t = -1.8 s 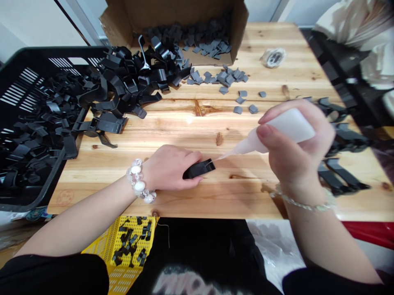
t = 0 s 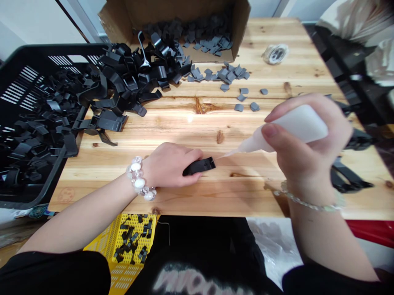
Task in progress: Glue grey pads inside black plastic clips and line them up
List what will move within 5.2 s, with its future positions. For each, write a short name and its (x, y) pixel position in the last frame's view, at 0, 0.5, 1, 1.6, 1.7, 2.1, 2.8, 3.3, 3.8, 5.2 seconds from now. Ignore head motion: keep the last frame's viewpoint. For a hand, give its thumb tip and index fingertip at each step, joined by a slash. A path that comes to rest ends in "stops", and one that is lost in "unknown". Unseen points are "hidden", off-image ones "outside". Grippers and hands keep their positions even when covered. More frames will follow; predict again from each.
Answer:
white glue bottle: (291, 129) (303, 100) (255, 108) (236, 111) (240, 108) (276, 85) (331, 84) (324, 88) (216, 132) (276, 91)
black plastic clip: (199, 166) (200, 167) (199, 154) (195, 142) (195, 142) (195, 142) (195, 143) (195, 143) (185, 133) (182, 131)
left hand: (200, 174)/(201, 159) (199, 174)/(199, 161) (199, 163)/(197, 154) (203, 153)/(197, 150) (203, 153)/(197, 150) (203, 153)/(196, 150) (203, 154)/(196, 150) (203, 154)/(196, 149) (195, 137)/(189, 137) (193, 136)/(188, 138)
right hand: (266, 125)/(268, 124) (302, 86)/(298, 99) (262, 103)/(250, 103) (237, 117)/(234, 121) (241, 115)/(239, 116) (280, 93)/(274, 95) (300, 109)/(284, 99) (303, 107)/(279, 100) (226, 136)/(213, 140) (278, 98)/(270, 100)

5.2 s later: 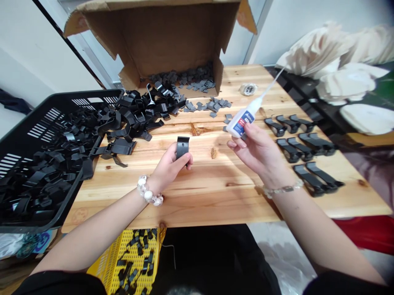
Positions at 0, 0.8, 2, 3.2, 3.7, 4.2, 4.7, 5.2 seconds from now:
white glue bottle: (243, 120) (238, 125) (215, 141) stops
black plastic clip: (182, 151) (184, 152) (187, 156) (199, 168) stops
small grey pad: hidden hidden (239, 149) (201, 162) stops
left hand: (191, 153)/(187, 155) (192, 154)/(188, 156) (196, 162)/(192, 158) (205, 175)/(206, 170) stops
right hand: (244, 125)/(241, 125) (235, 126)/(235, 129) (237, 150)/(227, 146) (204, 160)/(206, 161) (203, 161)/(204, 162) (205, 163)/(206, 164) (203, 162)/(208, 163) (203, 162)/(211, 162)

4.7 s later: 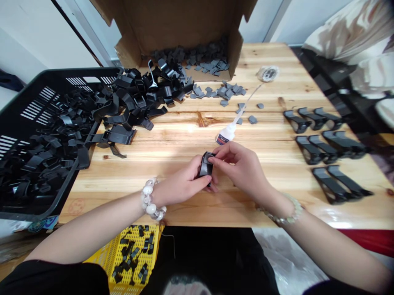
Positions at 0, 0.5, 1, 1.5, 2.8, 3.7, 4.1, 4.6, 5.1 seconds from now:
black plastic clip: (206, 166) (207, 166) (207, 167) (202, 166) (206, 177) (206, 177) (202, 164) (210, 140) (381, 175)
left hand: (214, 177)/(215, 167) (214, 177)/(214, 170) (214, 178)/(216, 169) (210, 167)/(212, 164) (211, 167)/(217, 167) (210, 167)/(216, 165) (204, 153)/(207, 157) (196, 146)/(198, 135) (203, 150)/(202, 141)
right hand: (211, 159)/(217, 160) (211, 159)/(221, 159) (211, 160)/(220, 159) (214, 155)/(213, 154) (210, 161)/(210, 163) (210, 161)/(210, 163) (210, 161)/(209, 161) (229, 152)/(227, 149) outside/(391, 184)

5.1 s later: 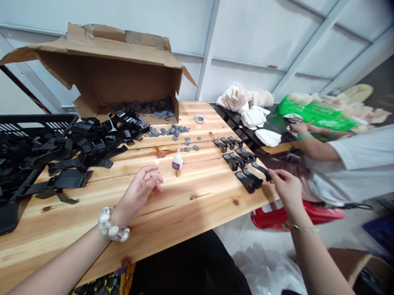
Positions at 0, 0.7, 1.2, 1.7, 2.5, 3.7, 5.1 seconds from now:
black plastic clip: hidden hidden hidden hidden (158, 182) (152, 174) (145, 164)
small grey pad: hidden hidden hidden (193, 131) (169, 173) (164, 180) hidden
left hand: (157, 174)/(158, 169) (154, 172)/(157, 172) (149, 168)/(151, 171) (119, 167)/(126, 160) (156, 183)/(159, 183) (154, 182)/(159, 172) (155, 176)/(149, 164)
right hand: (269, 169)/(268, 173) (227, 150)/(225, 149) (172, 139)/(175, 138) (194, 132)/(194, 134) (168, 172)/(169, 170) (166, 181)/(165, 180) (174, 170)/(182, 169)

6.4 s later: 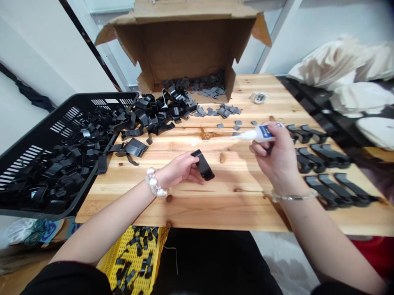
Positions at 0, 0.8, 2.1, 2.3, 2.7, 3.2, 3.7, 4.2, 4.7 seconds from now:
white glue bottle: (262, 133) (272, 137) (264, 141) (264, 141) (259, 143) (266, 136) (248, 132) (238, 139) (237, 140)
black plastic clip: (203, 165) (201, 175) (202, 177) (202, 177) (201, 177) (202, 176) (198, 169) stops
left hand: (203, 159)/(205, 164) (209, 174)/(208, 168) (209, 177)/(210, 166) (209, 178)/(211, 166) (209, 178)/(211, 167) (210, 176)/(210, 166) (205, 169)/(204, 160) (204, 168)/(202, 160) (202, 167)/(201, 160)
right hand: (265, 125)/(270, 133) (262, 133)/(266, 133) (251, 138)/(257, 137) (251, 138)/(257, 137) (248, 141)/(253, 139) (260, 130)/(266, 135) (254, 124)/(247, 137) (243, 132)/(237, 140) (241, 133)/(237, 141)

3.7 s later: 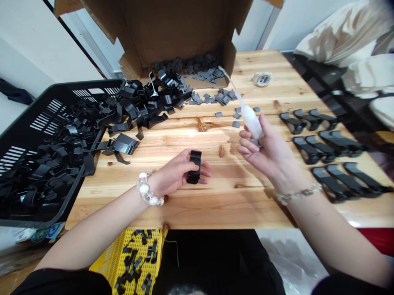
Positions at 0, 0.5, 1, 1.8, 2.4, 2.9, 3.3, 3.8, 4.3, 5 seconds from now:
white glue bottle: (251, 121) (238, 130) (238, 131) (238, 126) (235, 126) (239, 122) (236, 126) (222, 137) stops
small grey pad: hidden hidden hidden hidden hidden hidden (242, 153) hidden hidden (217, 165)
left hand: (202, 167)/(201, 156) (201, 166)/(199, 157) (199, 164)/(197, 156) (201, 165)/(198, 157) (200, 165)/(197, 155) (199, 163)/(196, 155) (200, 164)/(196, 154) (198, 165)/(197, 155) (198, 166)/(197, 157) (208, 174)/(206, 158)
right hand: (258, 112)/(250, 128) (244, 122)/(238, 132) (242, 123)/(238, 133) (243, 125)/(237, 129) (240, 129)/(244, 129) (247, 120)/(243, 131) (232, 131)/(235, 136) (217, 144)/(219, 144) (237, 149)/(237, 142) (216, 166)/(217, 165)

